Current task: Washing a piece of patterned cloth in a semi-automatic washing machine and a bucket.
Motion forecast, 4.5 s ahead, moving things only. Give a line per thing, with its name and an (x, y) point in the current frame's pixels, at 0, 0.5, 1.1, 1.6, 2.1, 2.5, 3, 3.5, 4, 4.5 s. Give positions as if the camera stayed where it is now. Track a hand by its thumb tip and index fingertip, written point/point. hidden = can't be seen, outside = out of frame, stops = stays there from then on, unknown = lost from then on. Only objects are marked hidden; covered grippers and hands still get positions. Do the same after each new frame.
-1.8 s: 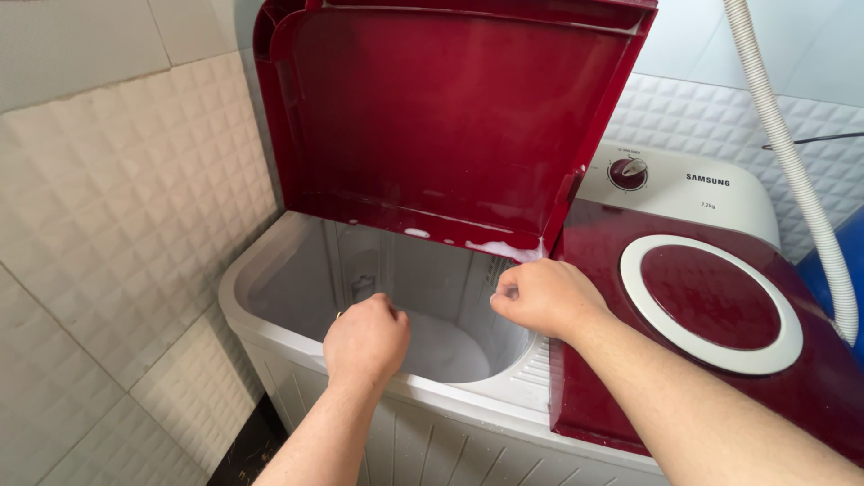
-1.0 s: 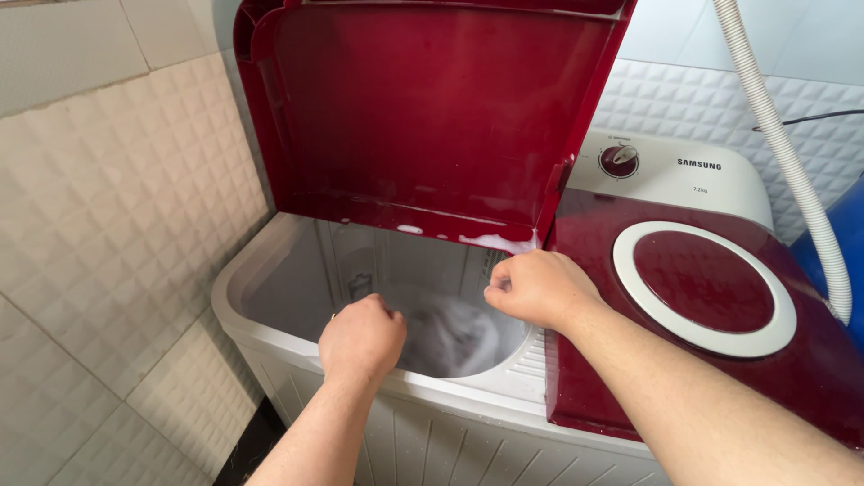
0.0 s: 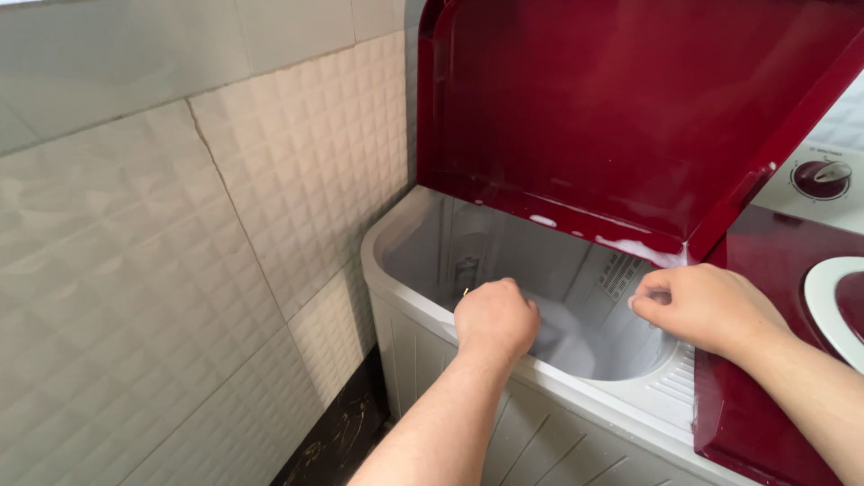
left hand: (525, 302)/(511, 307) (527, 305)/(509, 306) (521, 308)/(505, 310) (521, 309)/(506, 310) (518, 307)/(505, 309) (519, 307)/(506, 309) (517, 307)/(506, 310) (518, 305)/(508, 308) (522, 304)/(512, 308) (482, 289)/(472, 292)
right hand: (639, 306)/(642, 306) (638, 308)/(642, 305) (641, 307)/(645, 309) (643, 308)/(645, 310) (641, 308)/(645, 309) (642, 308)/(645, 309) (643, 310)/(644, 313) (643, 308)/(645, 312) (644, 310)/(646, 310) (593, 357)/(601, 349)

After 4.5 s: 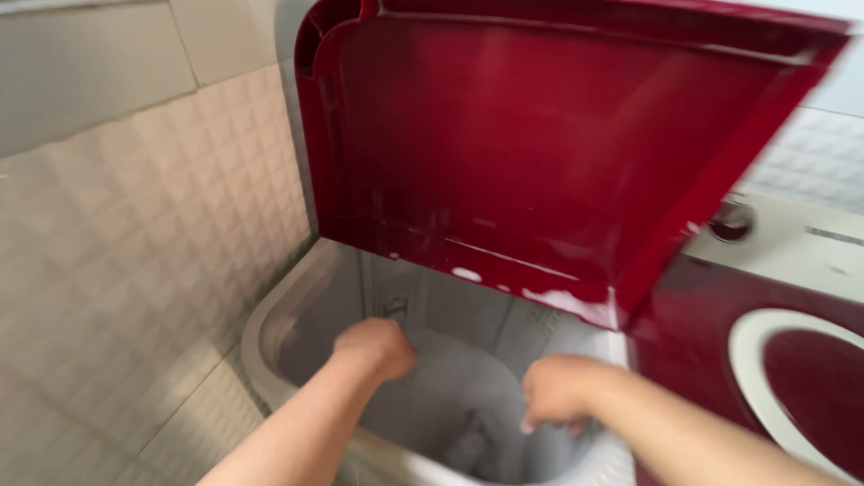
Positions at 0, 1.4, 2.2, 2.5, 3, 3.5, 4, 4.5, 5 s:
brown and red patterned cloth: (471, 443) (441, 439) (464, 360) (489, 348) (462, 298) (445, 298) (442, 265) (405, 223) (415, 239)
left hand: (403, 357)/(394, 357) (352, 339)/(355, 342) (452, 425)/(418, 286) (496, 324)/(460, 236) (465, 224)/(463, 223) (471, 272)/(393, 222) (498, 349)/(386, 227) (444, 267)/(379, 216) (447, 254)/(413, 217)
right hand: (530, 430)/(539, 415) (443, 474)/(462, 457) (450, 335)/(439, 318) (468, 277)/(437, 240) (412, 362)/(493, 223) (416, 311)/(462, 241) (421, 267)/(435, 224) (414, 376)/(460, 246) (415, 357)/(415, 311)

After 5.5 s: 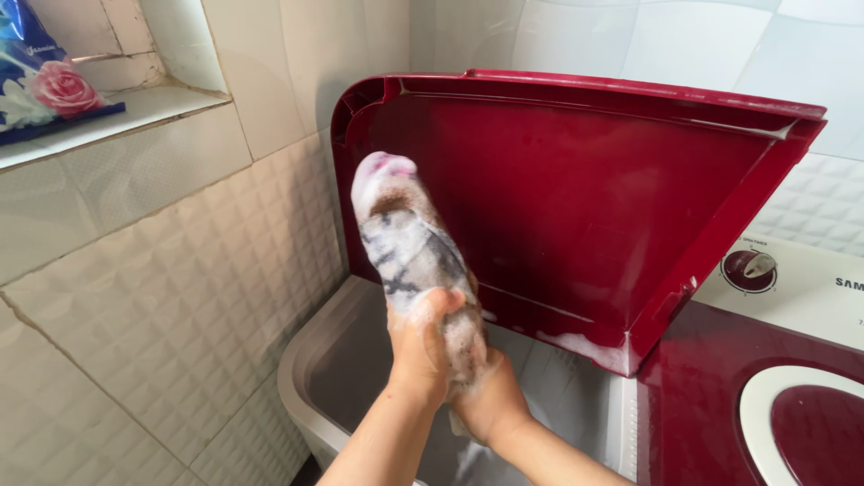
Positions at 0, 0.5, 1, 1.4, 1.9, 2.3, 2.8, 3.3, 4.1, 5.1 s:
brown and red patterned cloth: (421, 283) (445, 330) (628, 410) outside hidden hidden hidden outside outside hidden
left hand: (449, 298)/(427, 261) (425, 305)/(407, 278) (565, 281)/(540, 219) outside unknown
right hand: (436, 374)/(446, 361) (468, 369)/(454, 314) outside/(657, 398) outside unknown

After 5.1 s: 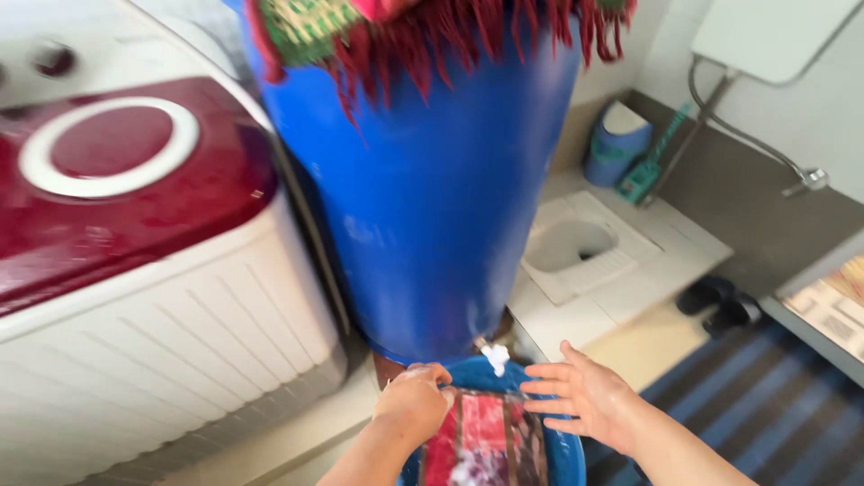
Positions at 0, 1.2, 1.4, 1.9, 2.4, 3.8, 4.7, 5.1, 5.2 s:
maroon washing machine control knob: outside outside outside outside outside (3, 77) stops
left hand: (449, 389)/(444, 380) outside outside outside outside outside outside outside outside
right hand: (565, 339)/(526, 370) outside outside outside outside outside/(13, 82) (113, 207)/(149, 181) (152, 266)/(173, 231) (158, 284)/(179, 247)

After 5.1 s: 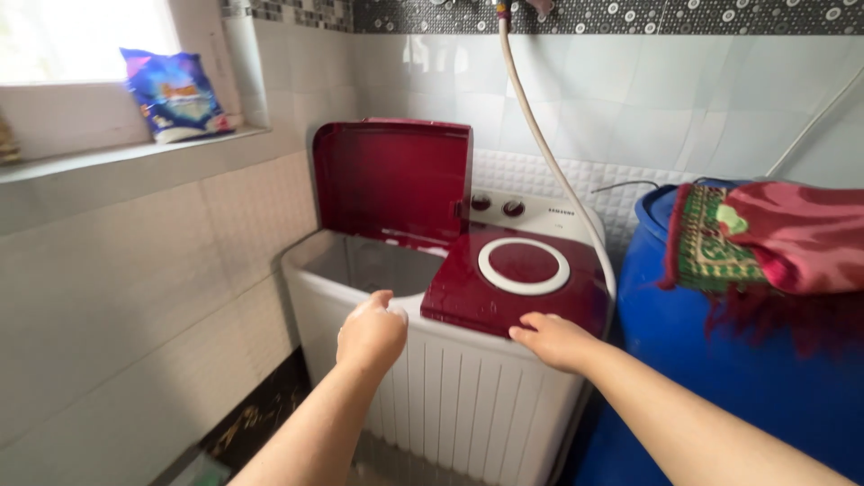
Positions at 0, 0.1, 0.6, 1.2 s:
left hand: (392, 311)/(386, 291) (390, 323)/(391, 312) (385, 427)/(371, 381) outside
right hand: (514, 330)/(525, 318) (514, 342)/(526, 328) (537, 406)/(546, 386) outside

